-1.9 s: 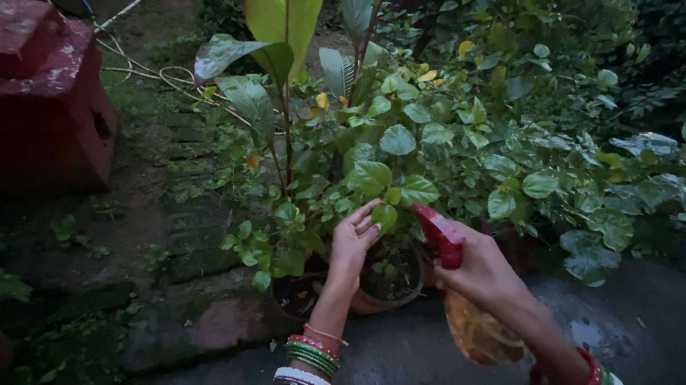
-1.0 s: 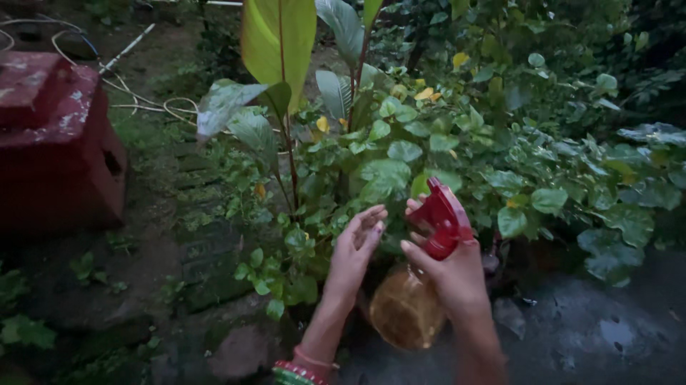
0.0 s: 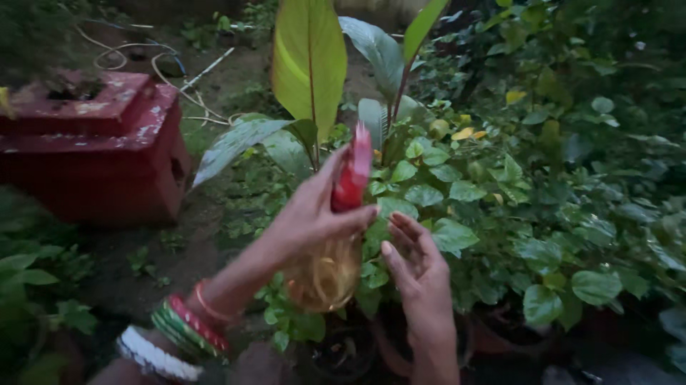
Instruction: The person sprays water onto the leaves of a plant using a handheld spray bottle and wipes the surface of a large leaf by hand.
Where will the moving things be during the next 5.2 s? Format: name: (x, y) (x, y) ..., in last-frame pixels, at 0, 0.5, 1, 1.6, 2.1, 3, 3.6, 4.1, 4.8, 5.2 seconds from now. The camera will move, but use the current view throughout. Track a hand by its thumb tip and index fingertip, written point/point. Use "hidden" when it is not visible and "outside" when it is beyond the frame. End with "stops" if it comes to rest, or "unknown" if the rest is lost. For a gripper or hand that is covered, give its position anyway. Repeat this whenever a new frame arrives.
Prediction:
clear yellowish spray bottle with red trigger: (330, 241) (360, 187) (340, 224) (351, 226) (362, 269) (368, 274) (376, 277) (377, 262) (396, 207) (408, 198)
left hand: (376, 213)/(351, 143) (401, 163)/(393, 101) (389, 210)/(395, 172) (395, 229)/(387, 200) (417, 266)/(397, 254) (422, 264)/(390, 259) (429, 266)/(403, 246) (435, 245)/(408, 229) (433, 197)/(419, 183) (443, 193)/(426, 185)
right hand: (386, 245)/(395, 214) (398, 219)/(369, 199) (486, 238)/(503, 217) (453, 231)/(441, 221) (461, 229)/(447, 220) (456, 234)/(448, 230) (455, 231)/(452, 230) (499, 233)/(482, 210) (497, 175)/(470, 164) (497, 176)/(468, 173)

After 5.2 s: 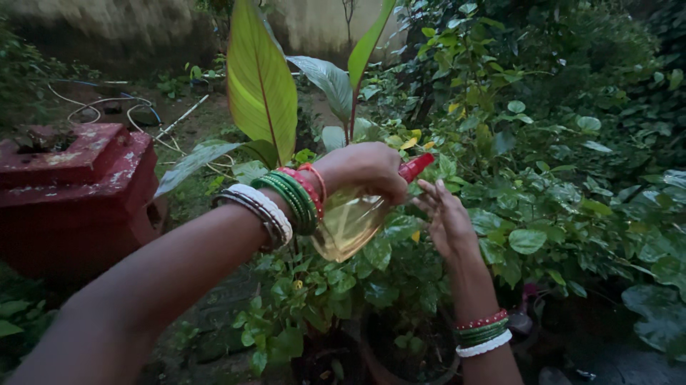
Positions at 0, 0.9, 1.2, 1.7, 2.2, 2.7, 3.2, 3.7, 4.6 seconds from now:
clear yellowish spray bottle with red trigger: (361, 209) (365, 217) (361, 223) (342, 223) (314, 223) (318, 222) (330, 233) (324, 232) (323, 228)
left hand: (390, 200)/(377, 195) (404, 200)/(383, 197) (398, 207)/(380, 203) (381, 207)/(363, 207) (350, 204)/(331, 202) (346, 211)/(347, 208) (365, 221)/(346, 216) (360, 216)/(342, 214) (357, 212)/(340, 206)
right hand: (442, 181)/(420, 182) (442, 182)/(421, 179) (444, 181)/(423, 180) (449, 180)/(417, 181) (395, 187)/(376, 194) (403, 177)/(381, 188) (415, 180)/(391, 191) stops

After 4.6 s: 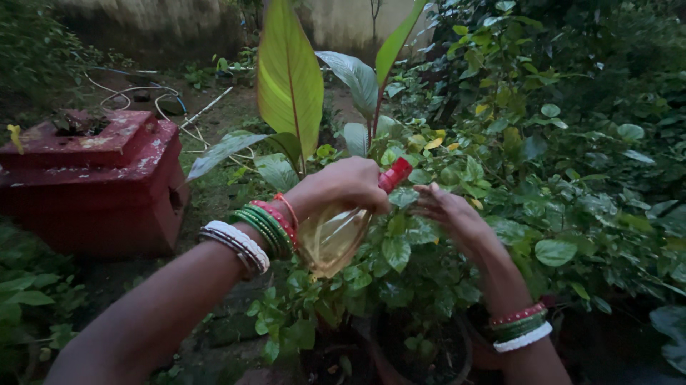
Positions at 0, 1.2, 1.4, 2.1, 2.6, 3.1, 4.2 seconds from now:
clear yellowish spray bottle with red trigger: (343, 225) (357, 214) (360, 215) (375, 227) (370, 223) (355, 209) (362, 205)
left hand: (379, 211)/(362, 203) (392, 201)/(376, 193) (394, 203)/(382, 195) (411, 215)/(399, 208) (404, 208)/(389, 202) (385, 192)/(371, 184) (389, 189)/(376, 185)
right hand: (436, 184)/(413, 190) (434, 166)/(431, 154) (440, 166)/(436, 157) (444, 164)/(436, 158) (447, 163)/(440, 159) (442, 159)/(438, 154) (424, 143)/(421, 150)

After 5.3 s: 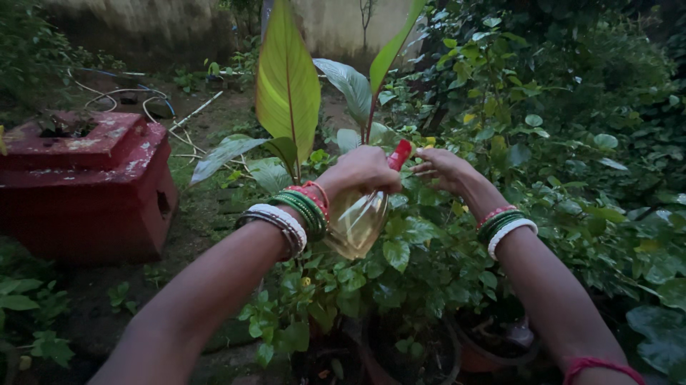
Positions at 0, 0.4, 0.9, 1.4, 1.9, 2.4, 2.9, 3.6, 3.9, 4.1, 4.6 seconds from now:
clear yellowish spray bottle with red trigger: (362, 209) (350, 206) (336, 214) (339, 219) (345, 220) (343, 220) (329, 215) (314, 218) (301, 220) (289, 222) (282, 223)
left hand: (393, 190)/(379, 189) (378, 188)/(363, 185) (361, 196)/(348, 191) (366, 201)/(353, 197) (372, 205)/(359, 200) (369, 205)/(357, 202) (355, 198)/(344, 189) (338, 196)/(328, 190) (325, 199)/(314, 192) (314, 200)/(304, 193) (311, 203)/(305, 191)
right hand: (417, 151)/(413, 157) (417, 153)/(413, 159) (390, 182)/(385, 178) (388, 180)/(383, 184) (392, 178)/(384, 185) (396, 174)/(386, 187) (397, 172)/(388, 180) (364, 177)/(363, 173) (356, 180)/(362, 174) (353, 187)/(358, 178) (380, 204)/(373, 188)

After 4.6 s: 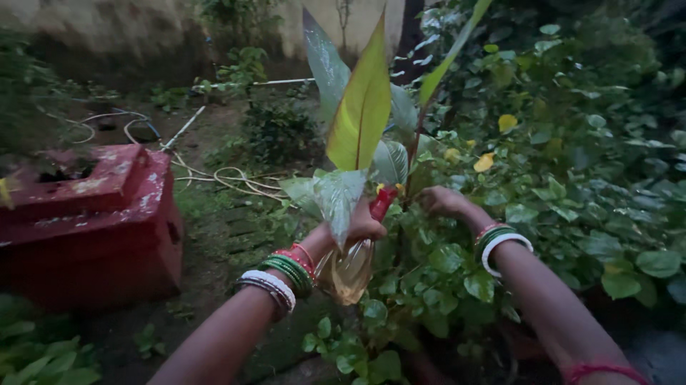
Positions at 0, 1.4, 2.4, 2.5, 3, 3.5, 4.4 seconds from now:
clear yellowish spray bottle with red trigger: (354, 257) (390, 230) (398, 231) (397, 230) (399, 232) (394, 234) (395, 239)
left hand: (383, 232)/(371, 220) (414, 210)/(400, 206) (428, 211)/(409, 207) (428, 210)/(409, 207) (429, 213)/(411, 209) (422, 216)/(407, 211) (424, 224)/(411, 216)
right hand: (428, 217)/(415, 201) (438, 182)/(429, 169) (438, 184)/(428, 170) (439, 183)/(429, 171) stops

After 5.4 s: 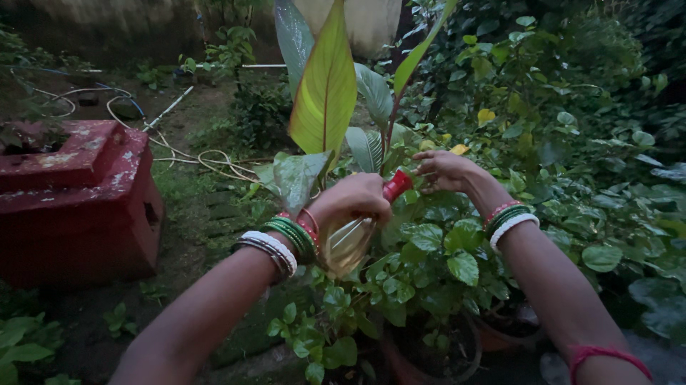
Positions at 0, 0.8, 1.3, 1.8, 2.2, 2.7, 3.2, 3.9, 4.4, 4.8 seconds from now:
clear yellowish spray bottle with red trigger: (354, 230) (349, 231) (360, 209) (367, 213) (381, 223) (412, 207) (414, 220) (380, 268) (279, 331) (223, 344)
left hand: (381, 222)/(372, 212) (379, 217)/(366, 203) (389, 177)/(383, 158) (384, 170)/(372, 127) (371, 146)/(374, 102) (283, 143)/(287, 121) (313, 153)/(318, 154) (295, 226)/(273, 183) (241, 250)/(245, 219) (216, 247)/(219, 219)
right hand: (419, 169)/(413, 158) (422, 177)/(414, 167) (388, 153)/(381, 136) (359, 197)/(378, 133) (370, 194)/(374, 159) (385, 166)/(378, 153) (380, 181)/(374, 165) (344, 225)/(336, 203) (250, 273)/(246, 265) (212, 274)/(225, 273)

